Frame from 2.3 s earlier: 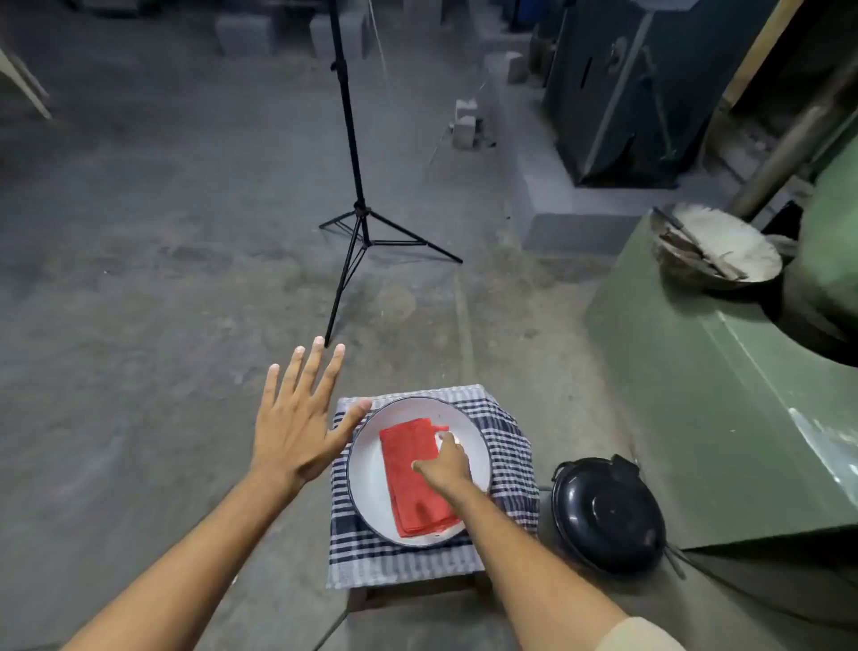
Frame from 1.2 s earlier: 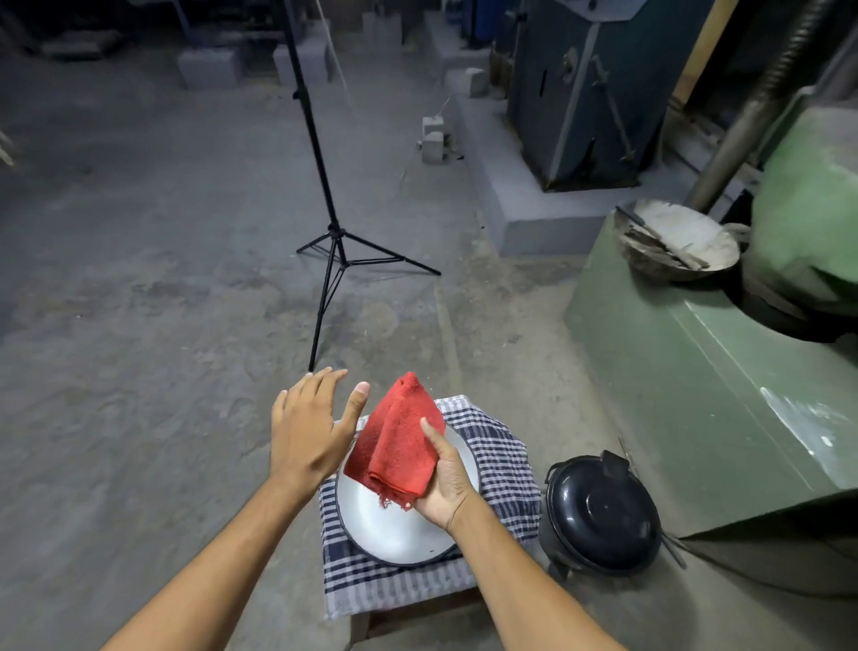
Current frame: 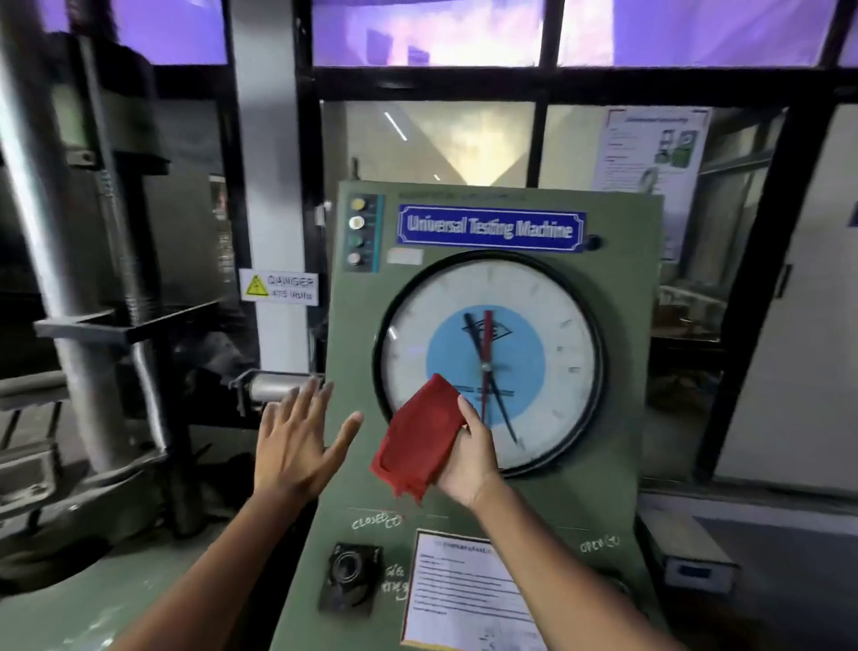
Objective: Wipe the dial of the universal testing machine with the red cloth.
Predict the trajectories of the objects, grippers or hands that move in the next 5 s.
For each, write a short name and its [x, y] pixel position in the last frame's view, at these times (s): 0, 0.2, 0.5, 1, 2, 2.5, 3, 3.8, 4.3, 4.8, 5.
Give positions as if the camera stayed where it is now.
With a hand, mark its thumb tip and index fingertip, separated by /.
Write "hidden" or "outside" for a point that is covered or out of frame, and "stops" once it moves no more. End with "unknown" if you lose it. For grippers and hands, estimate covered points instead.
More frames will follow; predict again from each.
red cloth: [420, 438] [487, 405] [505, 376] [530, 328] [481, 299] [508, 302] [532, 297] [534, 302] [546, 304] [553, 315] [554, 347]
left hand: [365, 411]/[335, 376] [441, 377]/[409, 343] [458, 351]/[430, 322] [418, 305]/[405, 273] [413, 304]/[403, 274] [415, 298]/[406, 270] [428, 288]/[420, 260] [431, 263]/[424, 251] [460, 255]/[453, 235] [462, 275]/[461, 245] [462, 277]/[459, 244]
right hand: [461, 395]/[427, 407] [527, 364]/[489, 375] [534, 345]/[505, 352] [511, 329]/[536, 307] [450, 301]/[473, 276] [485, 301]/[508, 276] [513, 299]/[532, 275] [509, 301]/[532, 278] [525, 314]/[538, 283] [532, 317]/[557, 296] [534, 350]/[561, 336]

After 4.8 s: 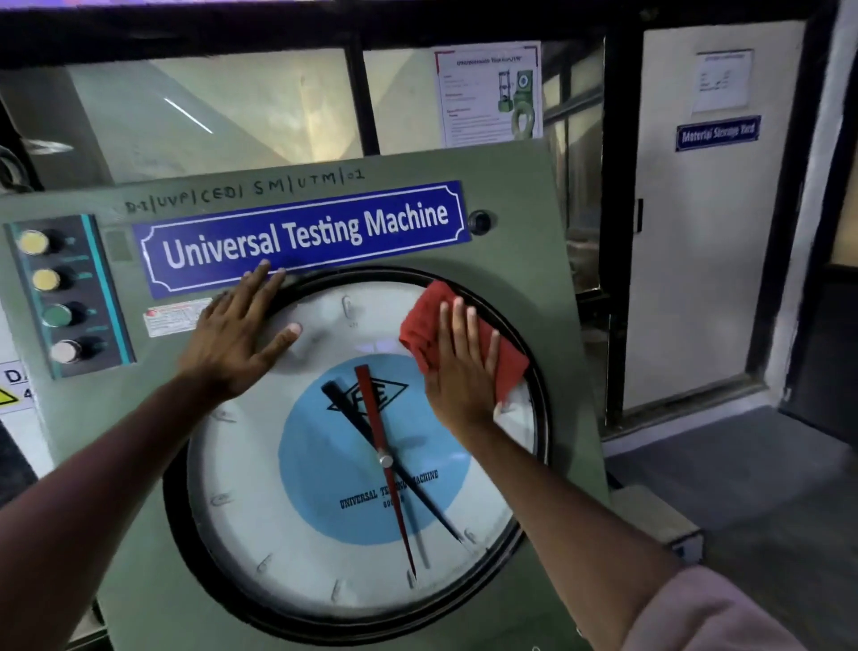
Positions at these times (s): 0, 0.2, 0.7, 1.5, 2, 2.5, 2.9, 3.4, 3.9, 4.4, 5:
red cloth: [459, 340] [474, 386] [482, 424] [423, 333] [385, 355] [299, 480] [275, 554] [297, 555] [335, 370] [441, 379] [494, 378]
left hand: [294, 327]/[279, 272] [295, 330]/[275, 270] [304, 340]/[275, 272] [232, 361]/[230, 301] [187, 362]/[193, 312] [173, 376]/[154, 326] [160, 390]/[143, 342] [158, 395]/[137, 346] [161, 377]/[139, 331] [213, 343]/[197, 300] [268, 330]/[252, 285]
right hand: [431, 353]/[458, 312] [449, 403]/[480, 369] [461, 429]/[492, 399] [387, 338]/[418, 298] [357, 386]/[350, 334] [295, 508]/[256, 467] [281, 580]/[225, 552] [304, 573]/[246, 554] [320, 405]/[302, 348] [415, 394]/[424, 340] [462, 376]/[490, 339]

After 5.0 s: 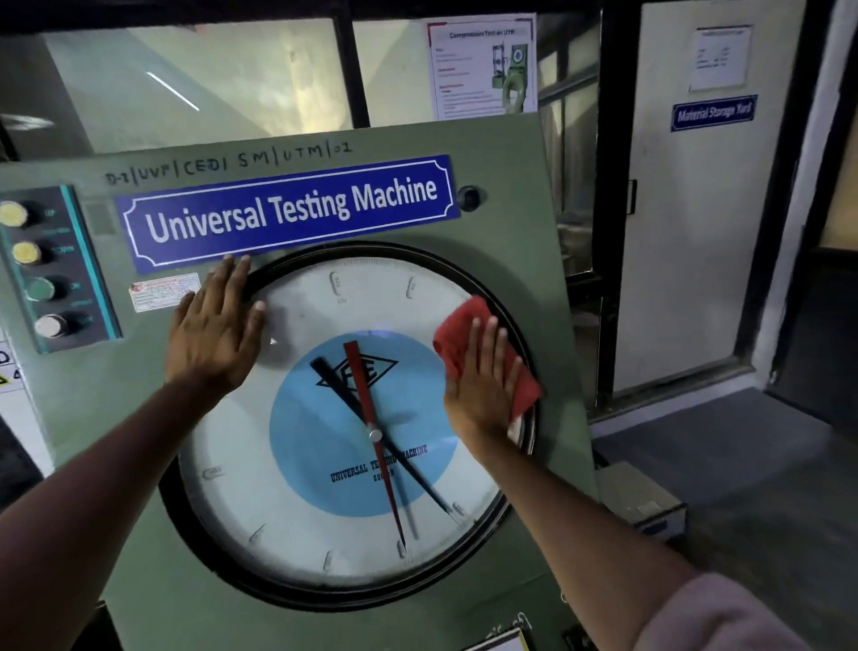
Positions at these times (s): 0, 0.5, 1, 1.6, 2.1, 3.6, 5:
red cloth: [483, 356] [472, 396] [411, 320] [435, 389] [445, 376] [377, 336] [341, 287]
left hand: [256, 306]/[239, 260] [257, 307]/[240, 262] [247, 307]/[237, 272] [248, 307]/[235, 273] [247, 307]/[233, 275] [250, 307]/[236, 277] [199, 315]/[197, 276]
right hand: [451, 353]/[479, 317] [442, 399]/[471, 364] [415, 285]/[413, 306] [417, 336]/[419, 337] [423, 308]/[436, 315] [347, 333]/[375, 312] [329, 311]/[349, 259]

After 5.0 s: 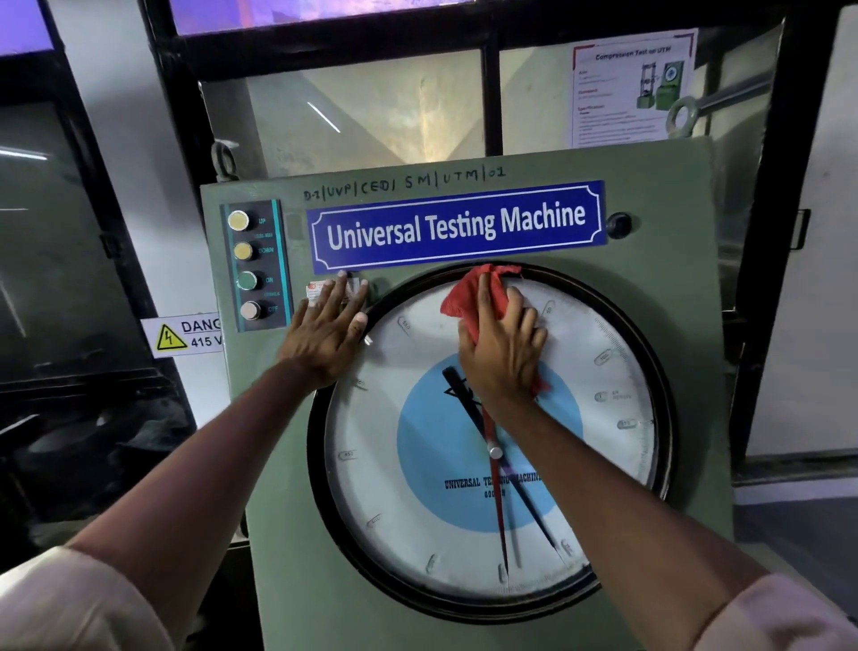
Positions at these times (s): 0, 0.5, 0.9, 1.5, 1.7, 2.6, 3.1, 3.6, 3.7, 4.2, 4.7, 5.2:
red cloth: [483, 303] [439, 321] [393, 364] [350, 444] [362, 516] [403, 585] [488, 599] [542, 589] [548, 588] [591, 565] [634, 509] [627, 374]
left hand: [362, 316]/[361, 281] [353, 312]/[347, 273] [349, 313]/[341, 272] [341, 326]/[336, 287] [331, 339]/[332, 303] [355, 384]/[327, 341] [387, 355]/[355, 312] [395, 344]/[365, 299] [398, 342]/[367, 297] [406, 343]/[372, 299] [415, 331]/[374, 292] [417, 327]/[384, 284]
right hand: [468, 324]/[494, 277] [423, 343]/[436, 293] [390, 391]/[381, 340] [343, 470]/[333, 413] [352, 550]/[335, 491] [421, 620]/[383, 563] [467, 591]/[512, 582] [528, 577]/[569, 590] [531, 576]/[577, 586] [578, 549]/[633, 545] [610, 512]/[660, 493] [602, 386]/[644, 352]

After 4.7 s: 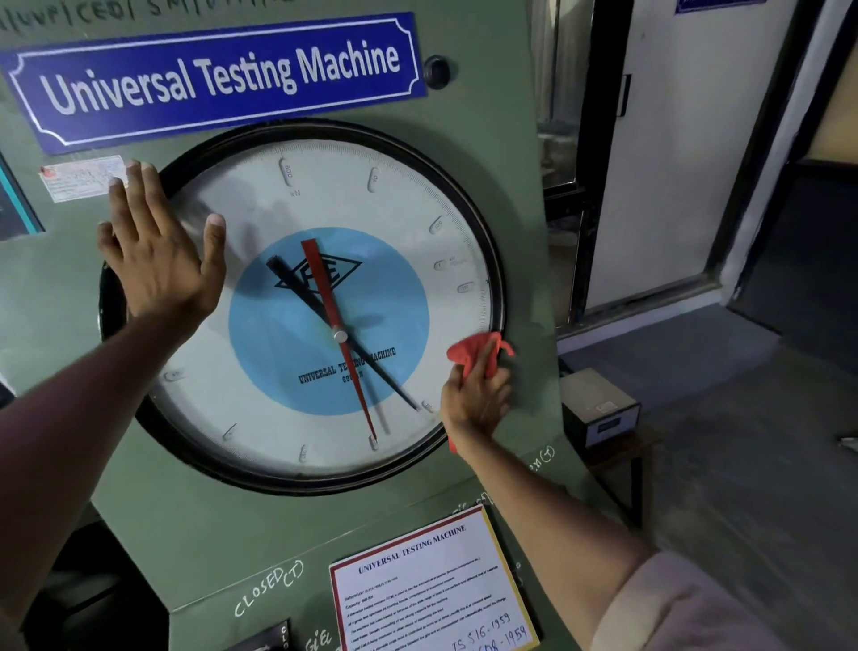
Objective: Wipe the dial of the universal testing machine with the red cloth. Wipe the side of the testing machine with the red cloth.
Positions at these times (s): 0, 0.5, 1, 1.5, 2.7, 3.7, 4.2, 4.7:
red cloth: [476, 360] [458, 237] [411, 201] [393, 185] [262, 187] [196, 211] hidden hidden
left hand: [209, 215]/[138, 170] [207, 209]/[149, 157] [195, 225]/[149, 165] [196, 223]/[151, 165] [201, 232]/[142, 175] [5, 364]/outside unknown
right hand: [457, 367]/[496, 342] [436, 253]/[471, 213] [386, 214]/[434, 179] [374, 209]/[406, 158] [264, 222]/[252, 146] [202, 266]/[192, 175] unknown

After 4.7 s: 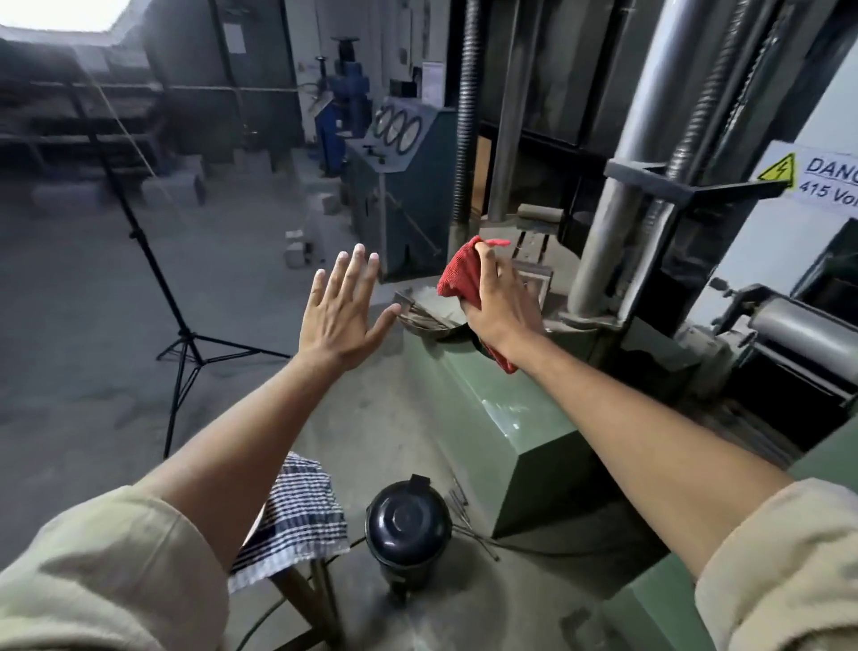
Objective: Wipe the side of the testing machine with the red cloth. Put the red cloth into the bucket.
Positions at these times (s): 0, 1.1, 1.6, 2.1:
red cloth: [466, 278] [403, 364] [392, 452] [396, 483]
left hand: [393, 306]/[367, 258] [377, 356]/[362, 329] [373, 408]/[360, 385] [363, 426]/[351, 404]
right hand: [457, 301]/[478, 248] [402, 381]/[410, 351] [391, 467]/[398, 434] [397, 454]/[408, 429]

